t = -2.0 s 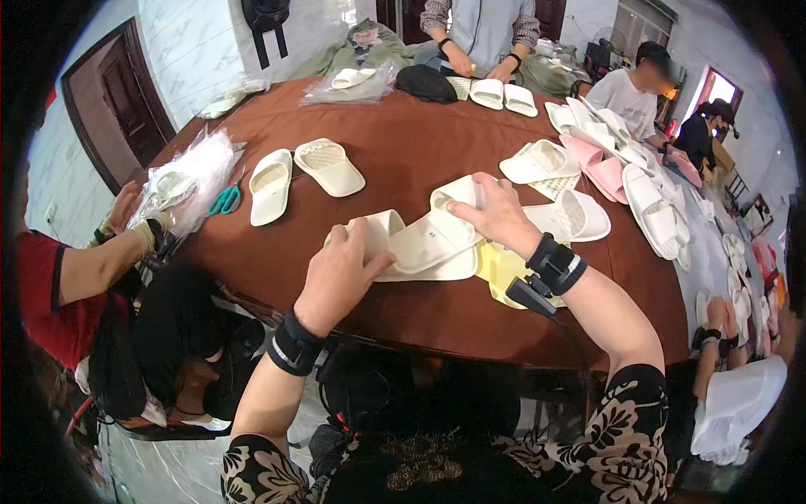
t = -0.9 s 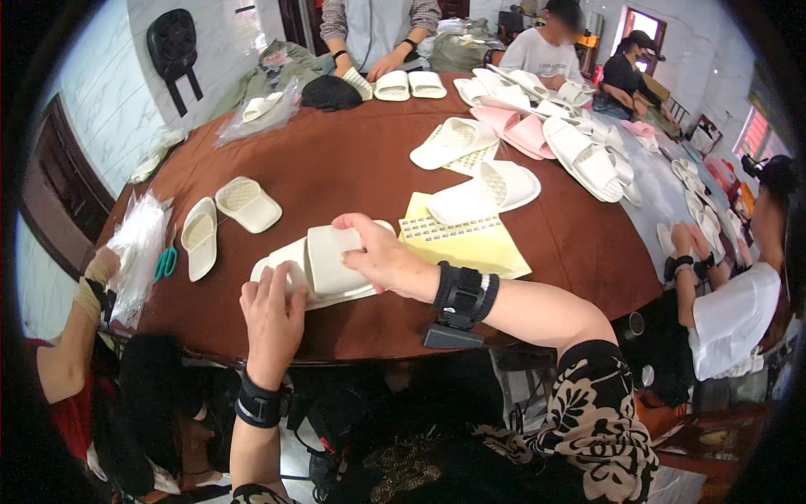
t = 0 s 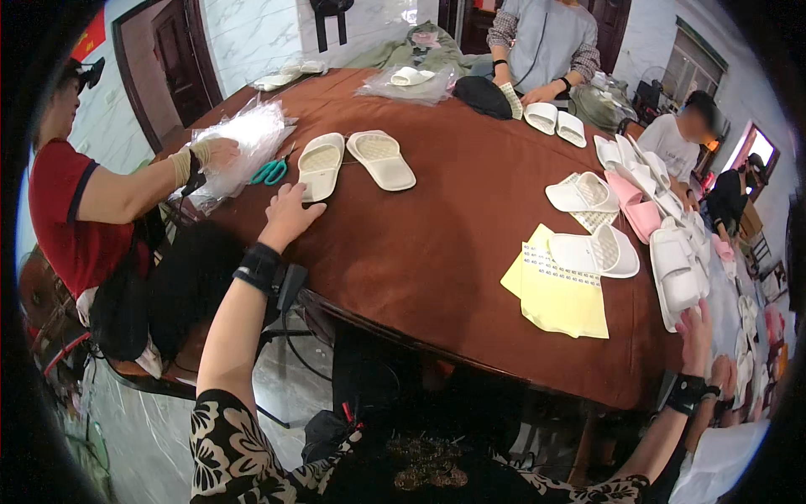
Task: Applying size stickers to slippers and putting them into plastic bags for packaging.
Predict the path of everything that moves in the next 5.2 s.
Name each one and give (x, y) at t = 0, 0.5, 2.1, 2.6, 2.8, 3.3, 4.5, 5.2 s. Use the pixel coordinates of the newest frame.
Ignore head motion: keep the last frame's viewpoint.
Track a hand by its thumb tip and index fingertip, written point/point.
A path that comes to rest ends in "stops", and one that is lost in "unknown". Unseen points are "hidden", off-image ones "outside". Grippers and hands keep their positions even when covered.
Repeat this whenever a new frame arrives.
cream slide slipper: (320, 166) (325, 162) (423, 219) stops
cream slide slipper: (380, 160) (380, 160) (482, 215) (488, 230) stops
left hand: (321, 206)/(302, 185) (341, 190)/(316, 173) (434, 276)/(424, 238) (462, 275)/(477, 245) (467, 263)/(477, 239) (460, 262)/(472, 237) stops
right hand: (694, 307)/(700, 298) (678, 268)/(675, 256) (502, 247)/(499, 213) (549, 250)/(544, 243) (545, 262)/(541, 256) stops

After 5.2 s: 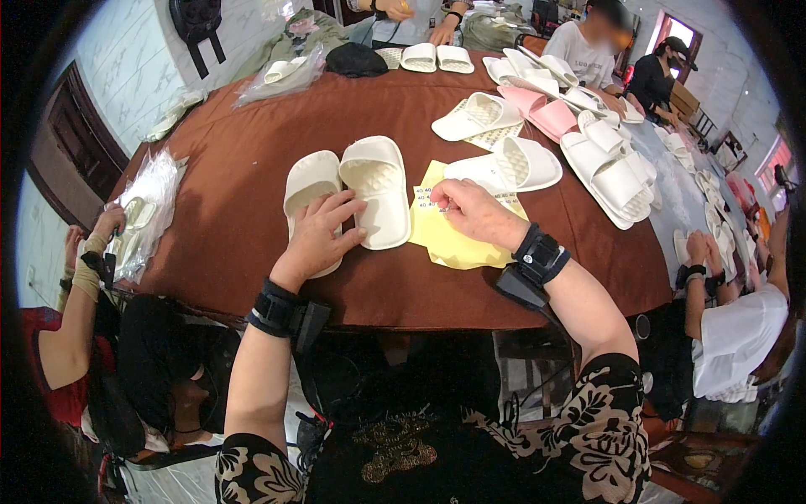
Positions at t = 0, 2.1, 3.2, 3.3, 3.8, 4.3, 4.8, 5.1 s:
cream slide slipper: (375, 193) (375, 193) (375, 193) (375, 193) (375, 193) (375, 193) (379, 200) (379, 215)
small round size sticker: hidden (442, 202) (385, 195) (386, 195) (384, 199) (389, 200) (385, 210) (384, 229)
left hand: (358, 234)/(361, 205) (361, 233)/(362, 204) (367, 234)/(366, 205) (367, 234)/(367, 205) (365, 234)/(365, 205) (364, 236)/(365, 206) (298, 183)/(300, 173) (302, 203)/(293, 179)
right hand: (450, 208)/(440, 200) (452, 209)/(447, 199) (391, 184)/(385, 182) (391, 185)/(385, 182) (396, 183)/(385, 181) (376, 164)/(376, 146) (374, 172)/(380, 141) (376, 187)/(380, 151)

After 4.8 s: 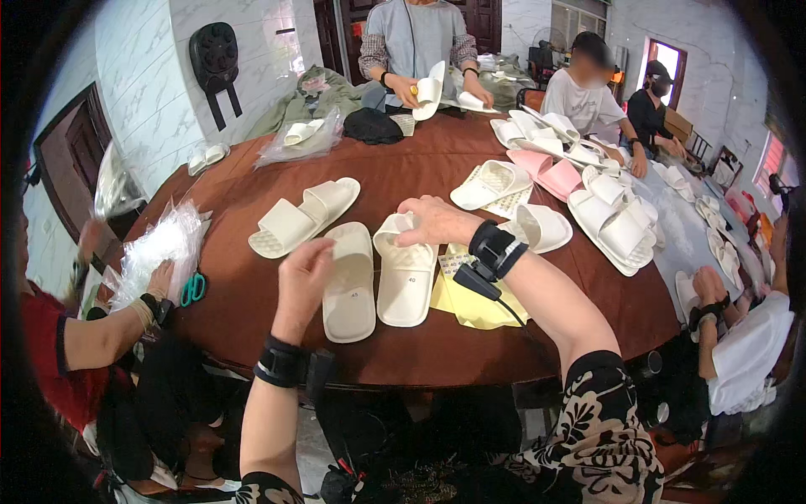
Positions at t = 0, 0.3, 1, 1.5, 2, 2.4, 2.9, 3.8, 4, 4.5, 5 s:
cream slide slipper: (349, 281) (345, 282) (359, 285) (377, 293) (378, 299) (379, 301) (389, 305) (567, 104) (611, 181) hidden hidden
cream slide slipper: (407, 270) (409, 284) (418, 274) (415, 276) (420, 284) (420, 276) (430, 280) (575, 101) (610, 172) hidden hidden
small round size sticker: (413, 278) (414, 297) (417, 290) (410, 288) (410, 297) (413, 294) (419, 297) hidden hidden hidden hidden
left hand: (332, 252)/(333, 243) (332, 270)/(323, 247) (341, 277)/(336, 243) (353, 300)/(336, 268) (354, 308)/(335, 280) (346, 309)/(333, 284) (354, 312)/(340, 288) (330, 299)/(324, 281) (309, 279)/(303, 265) (267, 237)/(271, 236) (271, 239)/(269, 226)
right hand: (401, 243)/(405, 212) (406, 258)/(406, 223) (421, 250)/(430, 211) (426, 250)/(435, 223) (446, 260)/(441, 225) (447, 256)/(442, 219) (458, 258)/(454, 226) (599, 131)/(607, 119) (613, 165)/(618, 156) (547, 198)/(542, 188) (501, 261)/(489, 247)

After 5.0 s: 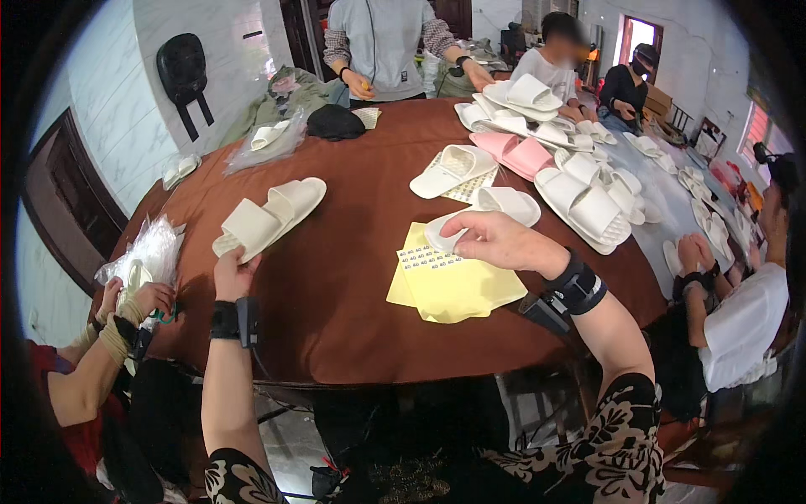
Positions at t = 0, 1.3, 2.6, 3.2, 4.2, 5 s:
cream slide slipper, size 40: (254, 228) (283, 299) (322, 297) stops
white slide slipper, size 45: (290, 204) (426, 250) (387, 272) stops
left hand: (237, 246)/(235, 234) (215, 268)/(224, 256) (343, 310)/(312, 275) stops
right hand: (456, 248)/(444, 235) (445, 170)/(438, 183) (445, 261)/(435, 254) stops

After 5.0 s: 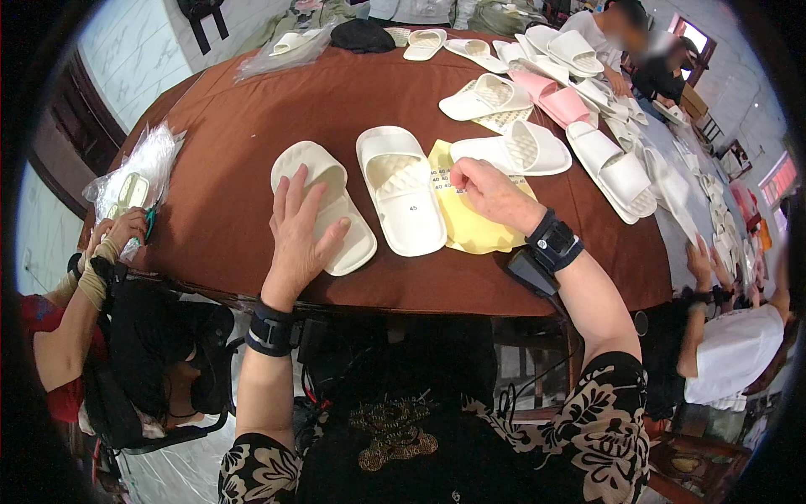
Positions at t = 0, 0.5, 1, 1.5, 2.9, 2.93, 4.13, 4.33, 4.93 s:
cream slide slipper, size 40: (325, 208) (325, 208) (325, 208) (325, 208) (325, 208) (325, 208) (289, 238) (292, 235) (300, 227)
white slide slipper, size 45: (401, 190) (401, 190) (401, 190) (401, 190) (401, 190) (401, 190) (401, 190) (401, 190) (390, 219)
small round size sticker: (457, 188) (460, 187) (397, 197) hidden hidden hidden (311, 252) (311, 245) (288, 221)
right hand: (468, 182)/(461, 179) (472, 187)/(465, 182) (418, 189)/(402, 184) (349, 200)/(341, 200) (345, 206)/(330, 208) (342, 209)/(329, 211) (314, 149)/(309, 151) (311, 157)/(306, 159) (344, 177)/(334, 170)

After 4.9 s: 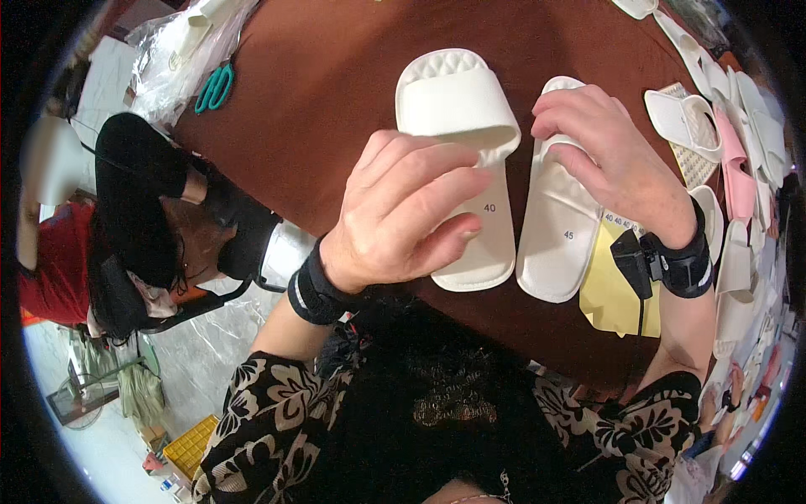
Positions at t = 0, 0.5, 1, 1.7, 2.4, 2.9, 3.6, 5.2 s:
cream slide slipper, size 40: (463, 168) (462, 166) (467, 165) (487, 176) (502, 140) (523, 42) (552, 59) (680, 155)
white slide slipper, size 45: (562, 195) (555, 195) (556, 194) (568, 190) (598, 178) (726, 105) (594, 76) (696, 169)
small round size sticker: (490, 208) (482, 206) (498, 204) (513, 211) (534, 166) (568, 47) hidden hidden
left hand: (481, 221)/(476, 176) (439, 197)/(433, 155) outside/(483, 3) (507, 60)/(500, 59) (497, 41)/(500, 40) outside outside (538, 38)/(536, 49)
right hand: (562, 147)/(555, 130) (549, 140)/(542, 126) (547, 143)/(539, 125) (557, 142)/(550, 118) (616, 164)/(626, 103) unknown

